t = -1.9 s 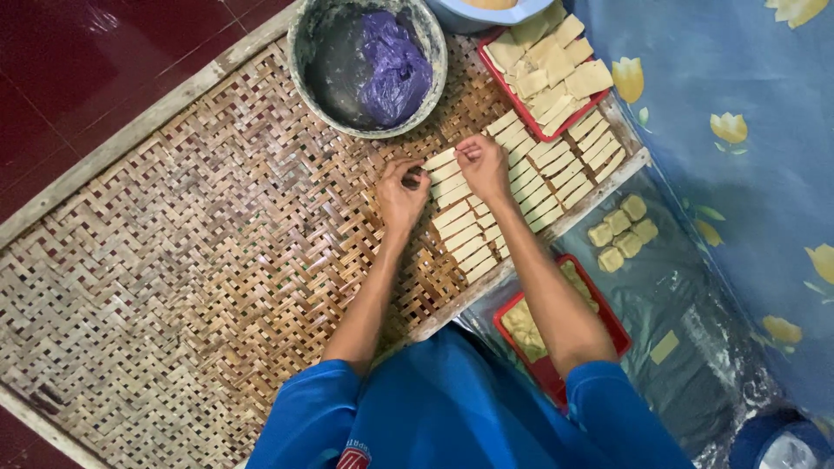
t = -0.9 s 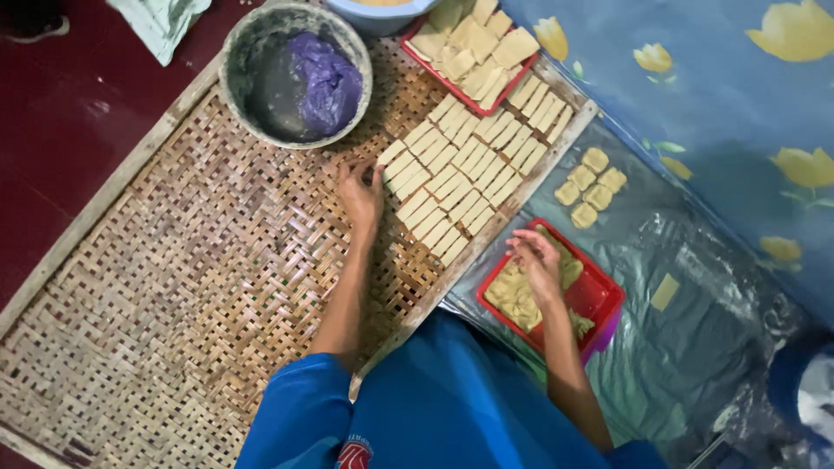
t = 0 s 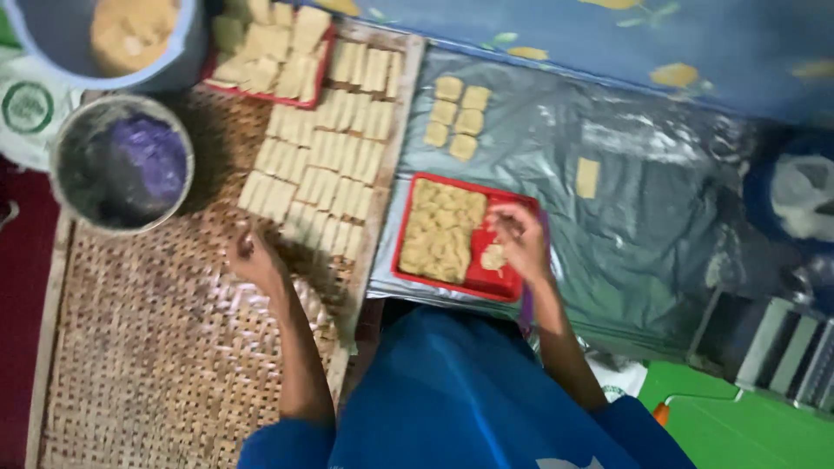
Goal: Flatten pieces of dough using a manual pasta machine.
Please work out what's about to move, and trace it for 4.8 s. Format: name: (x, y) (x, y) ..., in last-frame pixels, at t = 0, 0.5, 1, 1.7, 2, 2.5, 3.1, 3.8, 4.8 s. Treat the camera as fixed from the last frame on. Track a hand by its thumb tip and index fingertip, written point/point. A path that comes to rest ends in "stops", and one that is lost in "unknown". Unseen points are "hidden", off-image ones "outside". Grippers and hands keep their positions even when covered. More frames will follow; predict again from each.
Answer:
thin dough strip: (593, 179) (589, 174) (574, 165) (589, 161) (560, 200) (410, 324) (351, 333) (358, 348) (355, 287)
thin dough strip: (582, 177) (576, 173) (562, 163) (578, 157) (549, 196) (417, 325) (372, 341) (374, 357) (373, 317)
left hand: (263, 224)/(253, 220) (500, 260)/(502, 247) (540, 257)/(539, 247) (536, 263)/(535, 254) (502, 253)/(513, 257) (398, 294)/(413, 293) (342, 311)/(356, 305) (351, 309)/(374, 301) (358, 288)/(356, 284)
right hand: (492, 221)/(492, 210) (587, 173)/(594, 160) (570, 153)/(573, 149) (590, 149)/(592, 144) (561, 194)/(563, 191) (428, 328)/(425, 323) (377, 313)/(370, 303) (370, 349)/(341, 326) (372, 258)/(363, 254)

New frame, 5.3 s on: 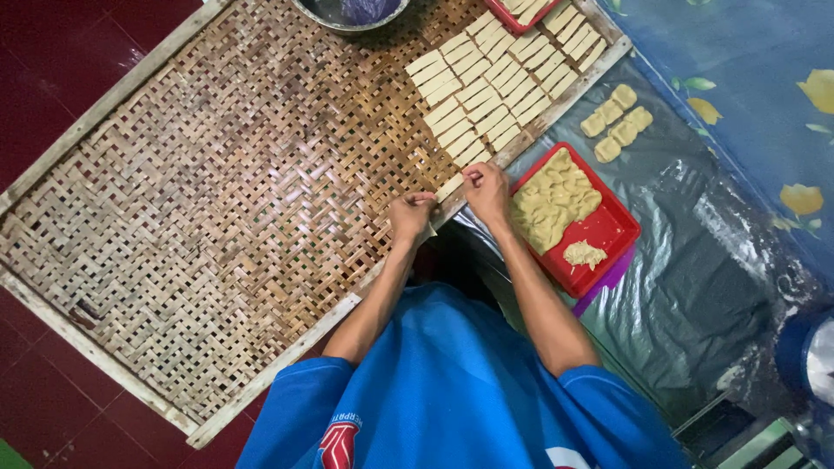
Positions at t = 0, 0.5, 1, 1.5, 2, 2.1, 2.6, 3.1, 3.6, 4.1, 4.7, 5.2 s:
thin dough strip: (431, 231) (429, 226) (441, 218) (444, 201) (444, 172) (443, 171) (445, 178) (442, 177) (426, 192) stops
left hand: (437, 204)/(436, 199) (419, 184)/(419, 194) (431, 191)/(440, 193) (442, 208)/(433, 194) (445, 180)/(438, 175) (444, 179)/(438, 176) (449, 181)/(442, 170) (432, 183)/(432, 176) (429, 189)/(429, 184) (433, 194)/(433, 186) (422, 200)/(421, 190) (469, 247)/(473, 240)
right hand: (465, 180)/(464, 177) (436, 254)/(438, 215) (452, 221)/(449, 211) (460, 193)/(459, 193) (442, 169)/(448, 162) (442, 171)/(449, 160) (450, 173)/(453, 169) (457, 172)/(456, 163) (471, 181)/(472, 172) (488, 247)/(488, 241) (487, 282)/(489, 273) (589, 256)/(596, 248)

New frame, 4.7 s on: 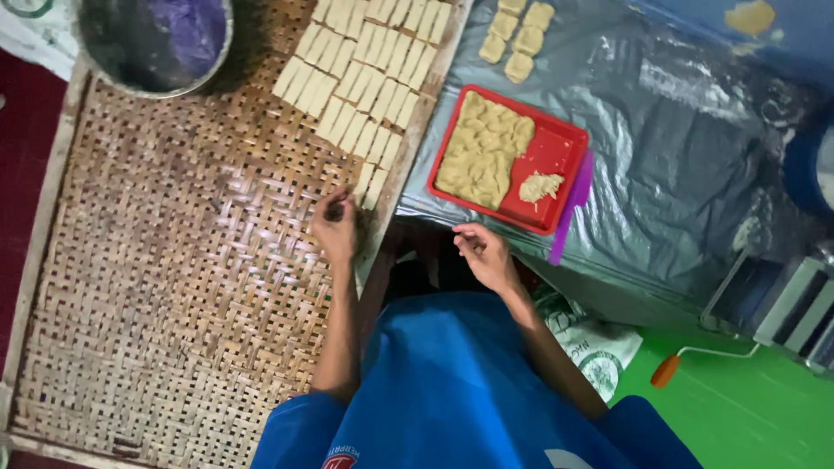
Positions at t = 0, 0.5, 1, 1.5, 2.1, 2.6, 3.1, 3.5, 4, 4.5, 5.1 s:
square piece of dough: (519, 68) (519, 68) (532, 58) (538, 61) (592, 172) (642, 282) (712, 334) (812, 391) (824, 381) (825, 388) (808, 373)
left hand: (354, 200)/(347, 191) (420, 220)/(420, 213) (522, 221)/(520, 207) (517, 208)/(513, 200) (569, 170)/(558, 173) (611, 276)/(608, 268) (676, 313)/(663, 304) (751, 337)/(719, 352) (772, 342)/(743, 362) (786, 363)/(758, 372) (766, 331)/(735, 343)
right hand: (457, 242)/(455, 232) (545, 162)/(547, 151) (510, 86)/(528, 56) (511, 79)/(528, 61) (562, 184)/(572, 166) (593, 271)/(615, 241) (684, 315)/(650, 316) (760, 331)/(726, 342) (731, 328)/(707, 351) (767, 333)/(708, 340) (715, 322)/(708, 328)

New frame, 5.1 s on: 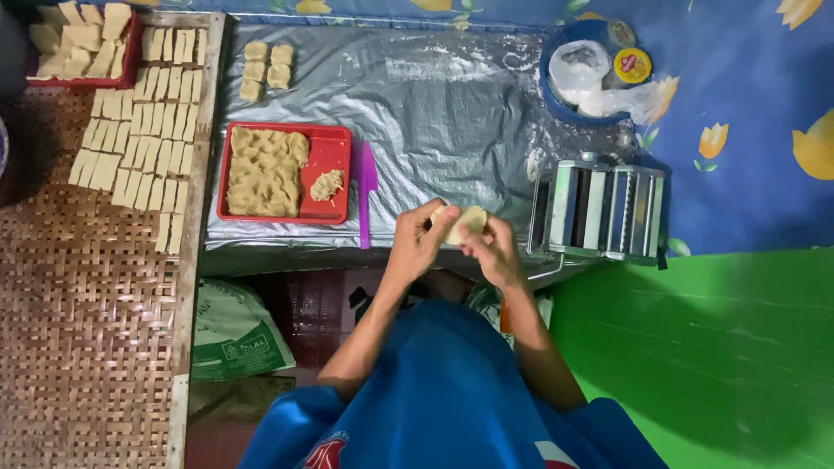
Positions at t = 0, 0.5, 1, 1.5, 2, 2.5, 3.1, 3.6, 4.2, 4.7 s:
square piece of dough: (465, 225) (455, 220) (456, 228) (456, 219) (456, 225) (457, 220) (455, 212) (453, 211) (460, 226) (458, 227)
left hand: (458, 208)/(448, 233) (454, 206)/(455, 222) (466, 215)/(463, 203) (461, 220)/(453, 195) (454, 229)/(444, 233) (449, 221)/(441, 231) (453, 227)/(442, 230) (448, 223)/(441, 224) (456, 213)/(454, 203) (445, 211)/(451, 209)
right hand: (458, 227)/(465, 238) (448, 231)/(448, 245) (475, 210)/(474, 240) (452, 231)/(458, 245) (456, 223)/(459, 258) (477, 205)/(469, 228) (459, 227)/(466, 232) (459, 224)/(464, 229) (450, 226)/(463, 238) (469, 214)/(471, 243)

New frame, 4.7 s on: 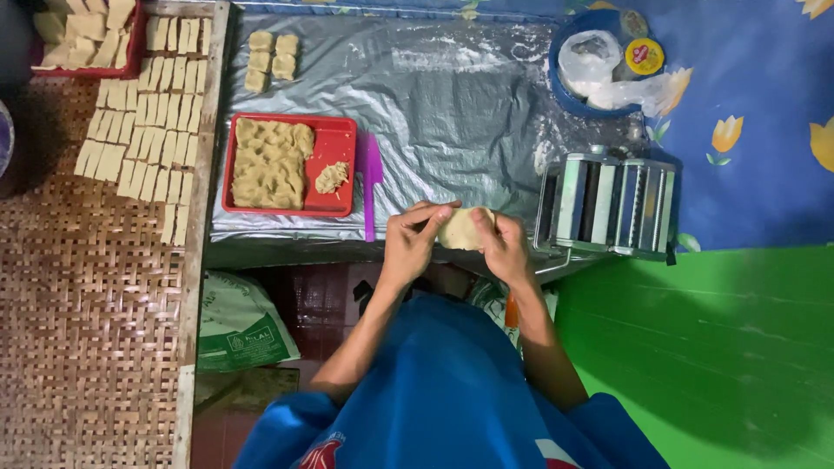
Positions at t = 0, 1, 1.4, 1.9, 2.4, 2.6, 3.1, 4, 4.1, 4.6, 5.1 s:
square piece of dough: (464, 228) (461, 213) (445, 186) (473, 203) (533, 185) (524, 181) (515, 183) (518, 190) (524, 189) (539, 181) (546, 187)
pasta machine crank with orange grip: (520, 287) (520, 287) (520, 287) (520, 287) (520, 287) (520, 287) (520, 287) (620, 187) (649, 189) (740, 181) (677, 210)
left hand: (451, 212)/(457, 209) (464, 195)/(459, 216) (451, 164)/(439, 184) (478, 187)/(475, 181) (494, 171)/(499, 147) (502, 165)/(512, 147) (522, 162)/(532, 160) (529, 174)/(540, 175) (535, 176)/(545, 176) (552, 165)/(568, 161) (526, 140)/(515, 146)
right hand: (475, 214)/(476, 243) (453, 226)/(460, 235) (437, 191)/(444, 210) (487, 189)/(478, 214) (543, 167)/(540, 180) (538, 168)/(531, 179) (522, 216)/(529, 216) (436, 279)/(445, 306) (451, 283)/(459, 312) (518, 286)/(527, 312) (534, 282)/(527, 294)

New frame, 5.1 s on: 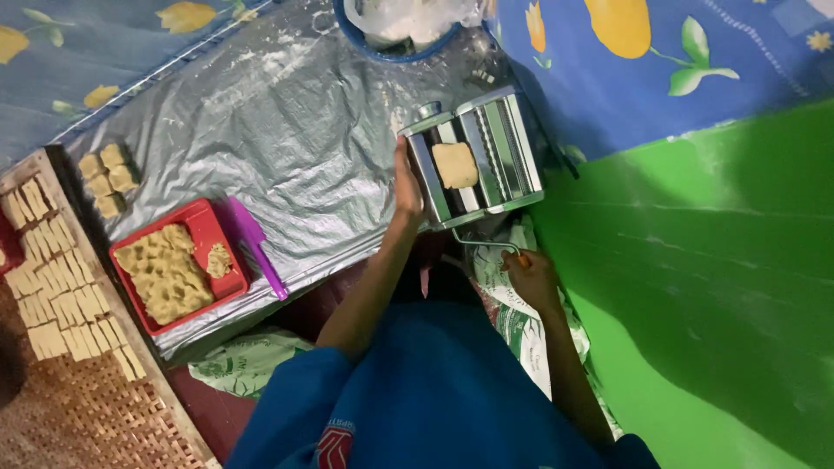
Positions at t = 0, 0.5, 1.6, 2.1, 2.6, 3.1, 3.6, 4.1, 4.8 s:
square piece of dough: (455, 165) (455, 165) (456, 157) (413, 165) (411, 170) (404, 175) (415, 177) (430, 183) (398, 192)
pasta machine crank with orange grip: (500, 246) (484, 226) (468, 232) (468, 215) (425, 230) (412, 254) (481, 236) (512, 230) (463, 257)
left hand: (406, 136)/(414, 131) (421, 115)/(446, 118) (423, 155)/(421, 153) (400, 160)/(403, 160) (393, 170)/(400, 169) (383, 178)/(391, 175) (387, 183)/(396, 176) (393, 192)/(402, 184) (386, 193)/(384, 181)
right hand: (507, 256)/(506, 270) (471, 240)/(471, 265) (475, 268)/(489, 291) (508, 232)/(509, 254) (426, 250)/(438, 276) (414, 282)/(428, 307) (511, 266)/(521, 285) (519, 250)/(521, 259) (462, 272)/(469, 288)

